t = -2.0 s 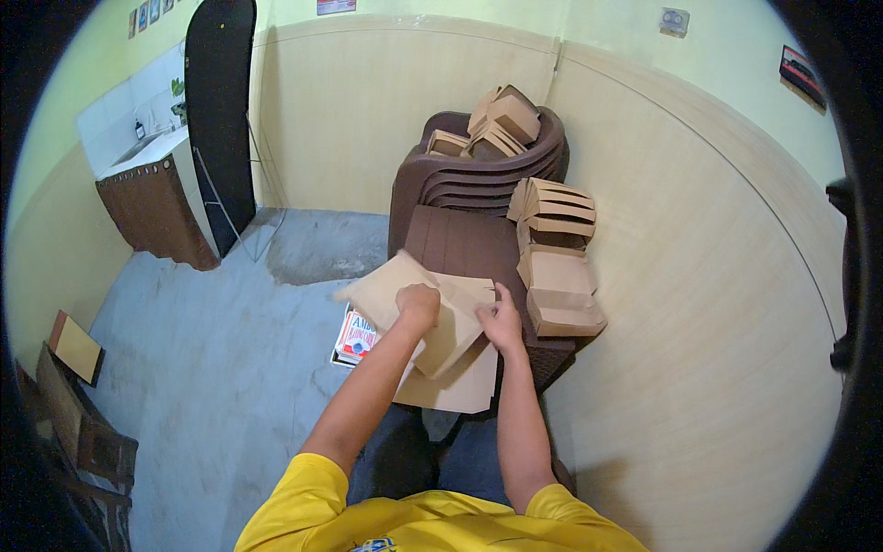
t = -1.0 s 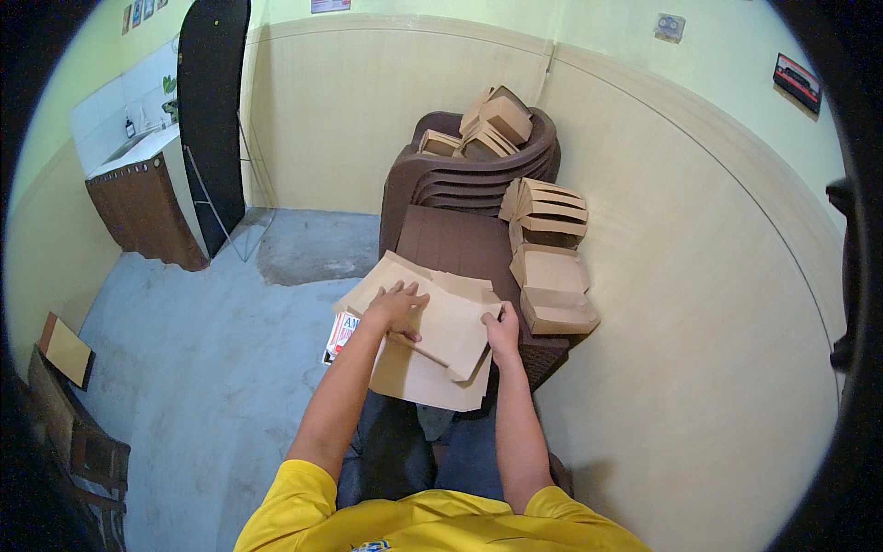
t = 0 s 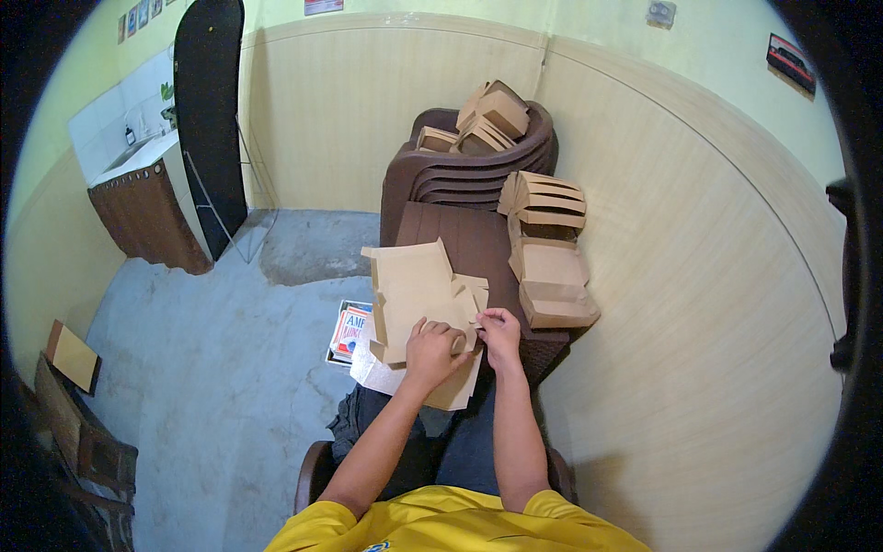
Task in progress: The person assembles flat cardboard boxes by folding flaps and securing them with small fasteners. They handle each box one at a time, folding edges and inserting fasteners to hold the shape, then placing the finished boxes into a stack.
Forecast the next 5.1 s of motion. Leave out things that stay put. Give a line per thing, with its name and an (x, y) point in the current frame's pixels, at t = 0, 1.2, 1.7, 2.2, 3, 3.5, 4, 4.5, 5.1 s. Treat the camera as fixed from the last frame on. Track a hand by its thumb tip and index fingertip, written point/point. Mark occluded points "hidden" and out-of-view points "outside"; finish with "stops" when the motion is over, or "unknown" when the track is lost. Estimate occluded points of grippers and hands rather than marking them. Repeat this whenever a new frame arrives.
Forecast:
brown cardboard clamshell box: (417, 301) (438, 243) (441, 244) (439, 235) (444, 245) (438, 247) (438, 244) (425, 251) (410, 252)
left hand: (464, 345)/(459, 335) (459, 282)/(460, 279) (458, 282)/(461, 278) (456, 281)/(458, 276) (456, 276)/(455, 273) (460, 278)/(454, 271) (456, 281)/(453, 261) (411, 285)/(408, 268) (443, 292)/(441, 285)
right hand: (476, 316)/(483, 311) (465, 277)/(472, 274) (466, 277)/(472, 275) (462, 280)/(467, 279) (459, 281)/(459, 272) (465, 285)/(474, 261) (456, 286)/(461, 273) (457, 290)/(460, 270) (466, 280)/(468, 269)

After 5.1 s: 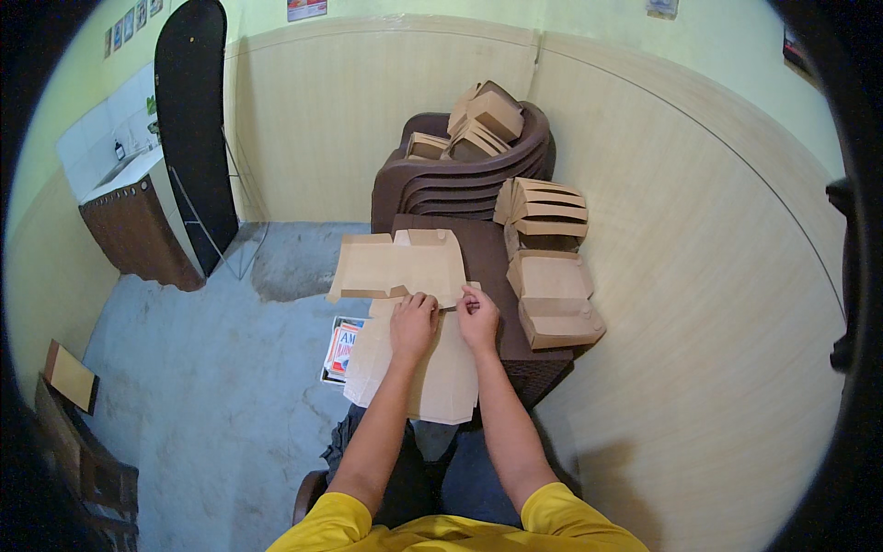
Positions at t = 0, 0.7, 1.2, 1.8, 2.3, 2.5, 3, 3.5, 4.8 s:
brown cardboard clamshell box: (400, 269) (381, 301) (375, 308) stops
right hand: (461, 297)/(463, 285) (462, 299)/(461, 290) (451, 298)/(453, 296) (445, 305)/(451, 294) stops

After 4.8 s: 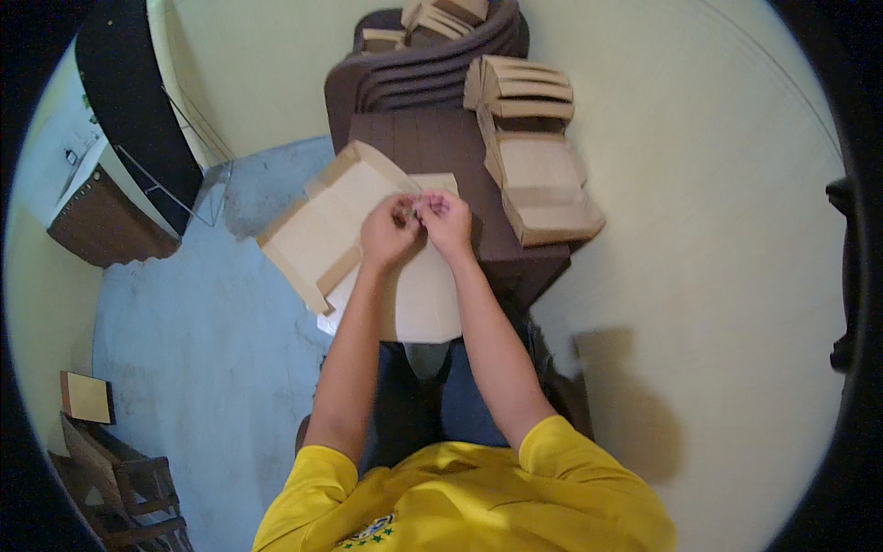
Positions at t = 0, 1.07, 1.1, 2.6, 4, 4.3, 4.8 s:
brown cardboard clamshell box: (338, 224) (338, 227) (338, 227) (412, 179) (376, 155) (373, 165) (364, 197)
left hand: (414, 217)/(412, 204) (413, 222)/(413, 200) (413, 224)/(413, 201) (366, 212)/(375, 208) (436, 161)/(422, 166) (413, 185)/(413, 183) (403, 199)/(399, 191)
right hand: (416, 204)/(420, 195) (412, 207)/(420, 193) (412, 207)/(420, 193) (459, 189)/(465, 173) (420, 197)/(434, 193) (420, 196)/(427, 193) (423, 196)/(426, 193)

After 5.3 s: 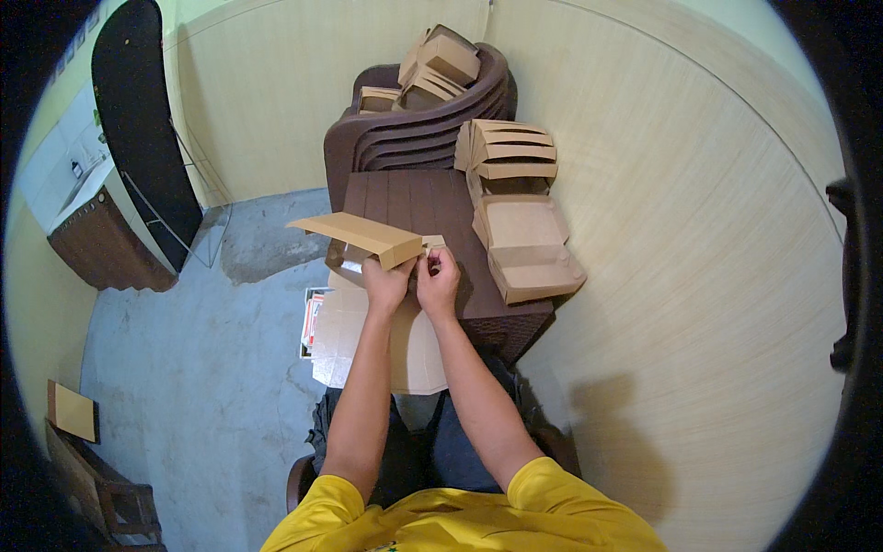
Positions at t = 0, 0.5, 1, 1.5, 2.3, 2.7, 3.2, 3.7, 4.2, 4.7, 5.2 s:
brown cardboard clamshell box: (366, 248) (365, 248) (371, 246) (394, 242) (381, 296) (358, 275) (356, 277) (367, 277) (368, 281) (364, 288) (369, 292)
left hand: (412, 252)/(406, 249) (403, 252)/(407, 245) (415, 246)/(413, 245) (397, 294)/(399, 274) (368, 299)/(384, 261) (423, 281)/(416, 251) (420, 286)/(408, 256) (416, 292)/(411, 287) (407, 280)/(407, 278) (409, 273)/(407, 270) (412, 275)/(414, 268)
right hand: (421, 254)/(425, 255) (418, 253)/(419, 253) (421, 254)/(426, 249) (454, 252)/(441, 254) (433, 262)/(427, 271) (416, 269)/(418, 267) (420, 258)/(422, 261) (430, 249)/(433, 252) (431, 254)/(434, 248) (424, 273)/(429, 258) (418, 271)/(425, 264)

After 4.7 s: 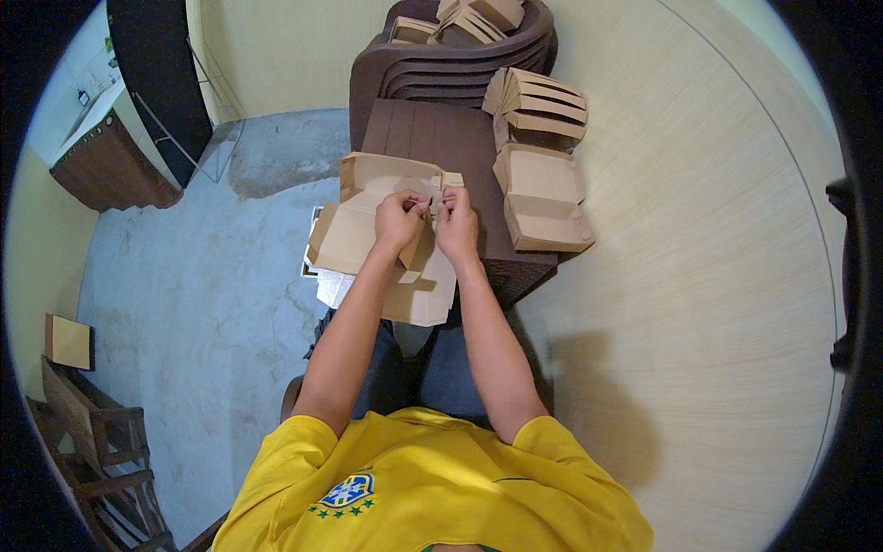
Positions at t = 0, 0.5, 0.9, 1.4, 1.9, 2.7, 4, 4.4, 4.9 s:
brown cardboard clamshell box: (377, 214) (382, 219) (382, 220) (367, 200) (412, 197) (400, 179) (388, 200) (385, 202) (384, 207)
left hand: (424, 205)/(422, 201) (427, 207)/(428, 201) (420, 206)/(418, 193) (420, 218)/(419, 214) (358, 225)/(367, 219) (440, 164)/(432, 165) (433, 197)/(430, 194) (436, 200)/(433, 199) (436, 202)/(435, 201)
right hand: (439, 206)/(446, 192) (433, 204)/(441, 198) (424, 207)/(433, 200) (455, 166)/(467, 151) (463, 179)/(469, 171) (454, 184)/(456, 169) (446, 195)/(450, 194) (445, 204)/(451, 198) (443, 206)/(450, 202)

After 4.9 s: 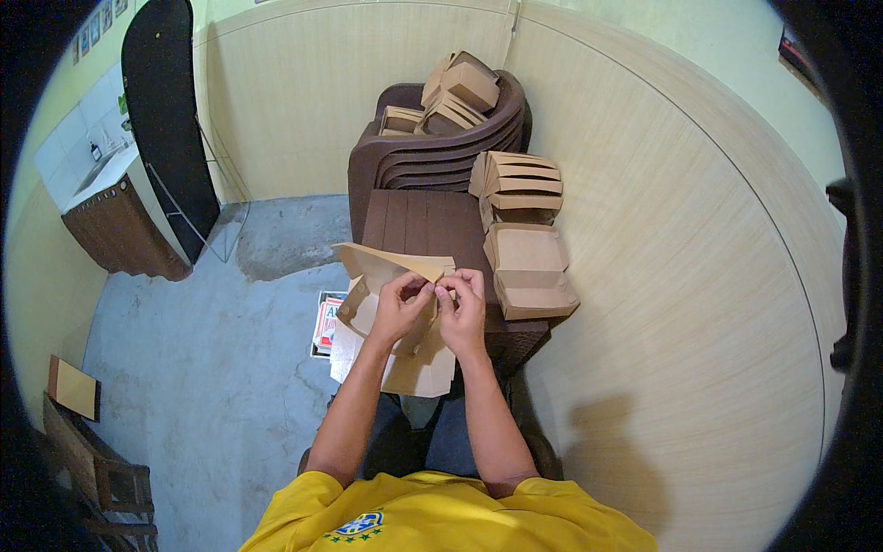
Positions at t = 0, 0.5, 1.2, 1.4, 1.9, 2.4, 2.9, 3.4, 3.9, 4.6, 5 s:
brown cardboard clamshell box: (386, 293) (383, 279) (399, 283) (393, 294) (385, 303) (407, 263) (408, 252) (390, 256) (366, 296) (358, 286) (362, 269)
left hand: (432, 286)/(431, 285) (434, 306)/(437, 305) (456, 306)/(450, 289) (460, 309)/(452, 303) (452, 323)/(447, 318) (444, 301)/(439, 295) (428, 288)/(421, 277) (434, 299)/(423, 278) (432, 299)/(421, 286) (423, 293)/(419, 286) (423, 291)/(422, 287)
right hand: (438, 289)/(444, 285) (454, 280)/(464, 259) (459, 276)/(458, 280) (476, 279)/(471, 284) (448, 301)/(446, 303) (459, 282)/(457, 276) (440, 285)/(447, 270) (441, 290)/(443, 275) (436, 293)/(435, 281) (430, 294)/(428, 285) (426, 298)/(430, 289)

